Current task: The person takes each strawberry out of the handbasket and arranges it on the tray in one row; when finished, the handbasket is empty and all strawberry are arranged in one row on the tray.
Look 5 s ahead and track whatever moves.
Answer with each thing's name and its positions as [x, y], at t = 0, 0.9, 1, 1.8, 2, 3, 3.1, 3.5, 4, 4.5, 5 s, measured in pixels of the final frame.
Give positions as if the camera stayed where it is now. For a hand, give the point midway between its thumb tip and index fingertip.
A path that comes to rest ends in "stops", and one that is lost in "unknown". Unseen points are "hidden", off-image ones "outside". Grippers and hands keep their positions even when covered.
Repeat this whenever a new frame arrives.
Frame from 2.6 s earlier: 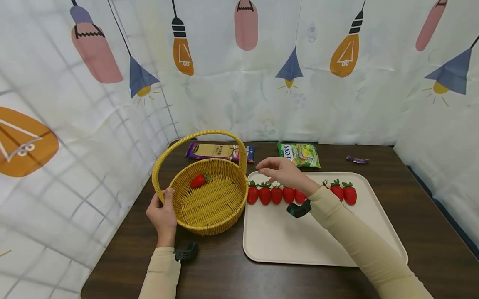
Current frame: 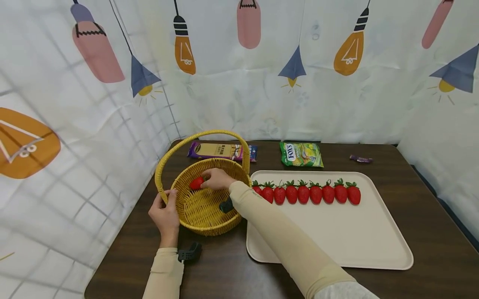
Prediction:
red strawberry: [197, 184] [191, 209] [191, 212] [191, 214] [193, 205] [227, 191] [231, 190] [259, 184] [288, 186] [320, 183] [345, 185]
right hand: [192, 181] [184, 205] [184, 207] [182, 214] [181, 207] [214, 185] [219, 185] [247, 178] [280, 180] [314, 178] [343, 178]

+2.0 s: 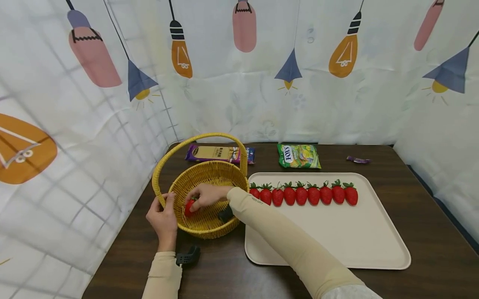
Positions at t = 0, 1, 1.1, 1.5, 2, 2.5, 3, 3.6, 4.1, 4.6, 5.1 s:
red strawberry: [191, 208] [224, 193] [228, 192] [256, 185] [286, 187] [317, 184] [342, 185] [363, 188] [368, 193] [366, 194] [363, 194]
right hand: [179, 210] [212, 188] [217, 187] [245, 180] [277, 182] [311, 179] [340, 179] [361, 183] [365, 187] stops

